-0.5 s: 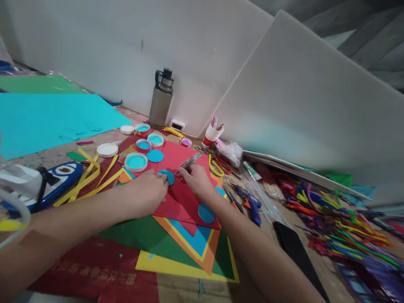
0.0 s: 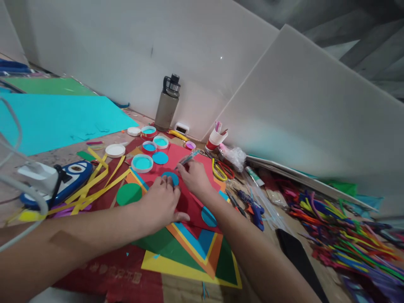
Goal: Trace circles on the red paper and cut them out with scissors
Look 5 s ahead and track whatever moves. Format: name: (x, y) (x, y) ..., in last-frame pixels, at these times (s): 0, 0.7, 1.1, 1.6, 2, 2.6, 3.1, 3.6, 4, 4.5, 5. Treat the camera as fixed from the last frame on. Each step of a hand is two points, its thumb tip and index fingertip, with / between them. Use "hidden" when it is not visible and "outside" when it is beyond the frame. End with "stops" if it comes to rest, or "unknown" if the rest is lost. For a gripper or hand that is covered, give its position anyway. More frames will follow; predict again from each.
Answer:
teal and gray pen: (189, 158) (173, 155) (162, 158) (159, 168) (187, 158) (189, 167) (183, 163) (167, 162) (166, 159) (186, 156) (198, 175)
left hand: (188, 216)/(174, 190) (189, 235)/(177, 191) (187, 236)/(181, 195) (185, 234)/(187, 192) (188, 238)/(181, 193) (195, 225)/(179, 193) (197, 236)/(181, 195) (195, 237)/(182, 200) (196, 237)/(182, 201) (180, 203)/(179, 193) (171, 177)/(175, 178)
right hand: (179, 163)/(179, 170) (169, 163)/(169, 165) (159, 167)/(160, 169) (156, 173)/(158, 175) (172, 161)/(172, 164) (177, 168)/(178, 169) (171, 168)/(171, 172) (160, 173)/(161, 178) (160, 167)/(164, 174) (174, 161)/(174, 167) (188, 173)/(185, 178)

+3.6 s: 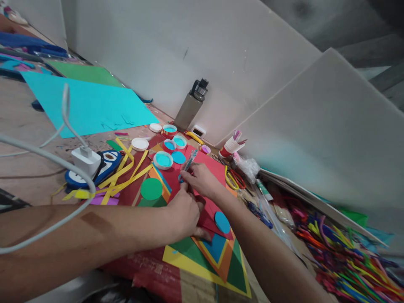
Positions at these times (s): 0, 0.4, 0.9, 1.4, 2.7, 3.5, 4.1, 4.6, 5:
teal and gray pen: (190, 162) (189, 158) (209, 159) (218, 178) (194, 177) (204, 184) (214, 184) (219, 179) (214, 180)
left hand: (210, 238)/(197, 200) (210, 238)/(197, 201) (197, 203)/(195, 193) (190, 176)/(193, 177) (180, 172)/(183, 176) (185, 176)/(189, 180) (186, 175)/(189, 178) (186, 179)/(187, 180) (186, 179)/(187, 180)
right hand: (182, 171)/(182, 176) (182, 165)/(184, 172) (196, 161)/(195, 167) (208, 175)/(204, 180) (186, 179)/(182, 178) (192, 186)/(189, 188) (201, 185)/(197, 190) (210, 179)/(206, 184) (205, 181)/(202, 185)

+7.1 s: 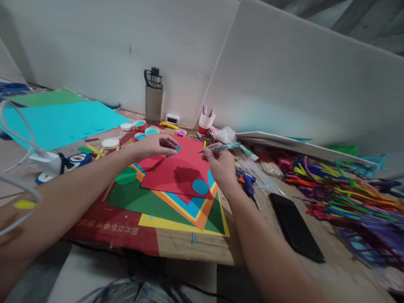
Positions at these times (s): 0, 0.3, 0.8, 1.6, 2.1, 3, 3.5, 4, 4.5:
teal and gray pen: (219, 148) (223, 146) (219, 147) (216, 148) (216, 150) (228, 144) (225, 146) (218, 148) (209, 154)
blue paper circle: (176, 150) (186, 160) (182, 166) stops
left hand: (177, 152)/(178, 147) (187, 165)/(188, 159) (187, 163)/(186, 158) (180, 149)/(179, 151) (183, 162)/(186, 161) (182, 167)/(184, 167) (182, 155)/(183, 156) (181, 159)/(183, 161) (179, 166)/(181, 168)
right hand: (205, 148)/(204, 152) (209, 146)/(207, 150) (206, 147)/(205, 151) (206, 149)/(204, 152) (204, 149)/(203, 152) (215, 144)/(212, 147) (212, 146)/(210, 148) (208, 148)/(206, 152) (199, 154)/(198, 160)

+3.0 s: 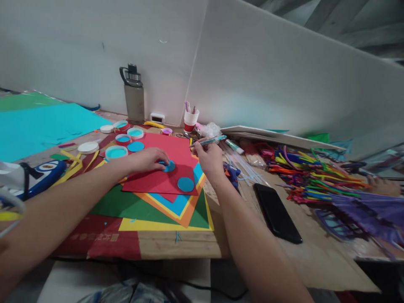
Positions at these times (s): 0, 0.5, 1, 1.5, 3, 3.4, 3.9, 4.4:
teal and gray pen: (209, 141) (206, 143) (200, 146) (192, 152) (184, 155) (184, 157) (180, 160) (179, 158)
left hand: (166, 167)/(169, 167) (165, 155)/(167, 156) (165, 159)/(167, 161) (163, 166)/(166, 169) (164, 169)/(170, 169) (164, 169)/(169, 169) (165, 170)/(170, 169) (157, 165)/(169, 169)
right hand: (196, 142)/(194, 145) (194, 144)/(192, 146) (190, 147)/(189, 150) (182, 153)/(182, 159) (177, 158)/(177, 163) (177, 160)/(178, 166) (175, 164)/(175, 166) (173, 165)/(173, 171)

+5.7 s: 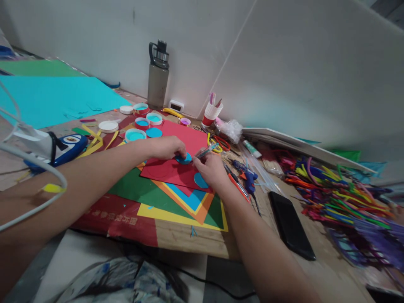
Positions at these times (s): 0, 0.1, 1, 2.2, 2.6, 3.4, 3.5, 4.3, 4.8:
teal and gray pen: (205, 153) (205, 153) (205, 142) (184, 135) (180, 137) (186, 132) (189, 130) (185, 135) (199, 135)
left hand: (174, 153)/(185, 159) (175, 154)/(185, 159) (189, 170)/(183, 167) (195, 189)/(183, 172) (195, 190)/(185, 171) (194, 191)/(187, 173) (195, 191)/(185, 173) (196, 192)/(185, 172) (195, 190)/(185, 167)
right hand: (194, 158)/(195, 166) (195, 157)/(196, 166) (198, 147)/(197, 155) (180, 142)/(181, 144) (176, 143)/(177, 146) (178, 142)/(179, 150) (181, 140)/(181, 149) (179, 143)/(180, 150) (188, 143)/(189, 147)

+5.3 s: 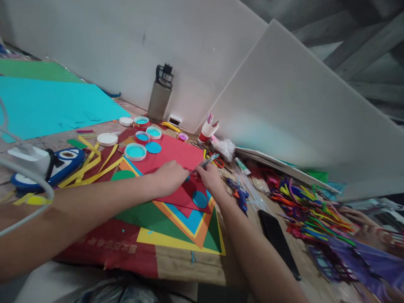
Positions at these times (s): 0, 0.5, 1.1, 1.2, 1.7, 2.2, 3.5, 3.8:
teal and gray pen: (206, 162) (201, 172) (192, 172) (193, 174) (208, 176) (223, 172) (235, 166) (239, 167)
blue paper circle: (187, 176) (180, 175) (178, 174) (178, 175) (183, 176) (187, 177) (190, 170) hidden
left hand: (181, 178)/(183, 179) (173, 167)/(185, 169) (172, 169)/(181, 173) (171, 169)/(182, 173) (171, 170)/(184, 173) (181, 177)/(186, 175) (205, 204)/(209, 191) (204, 203)/(208, 187)
right hand: (197, 168)/(196, 173) (188, 173)/(187, 178) (181, 175)/(178, 177) (183, 176)/(180, 179) (193, 178)/(193, 183) (209, 170)/(208, 175) (224, 163)/(221, 166) (226, 162)/(222, 167)

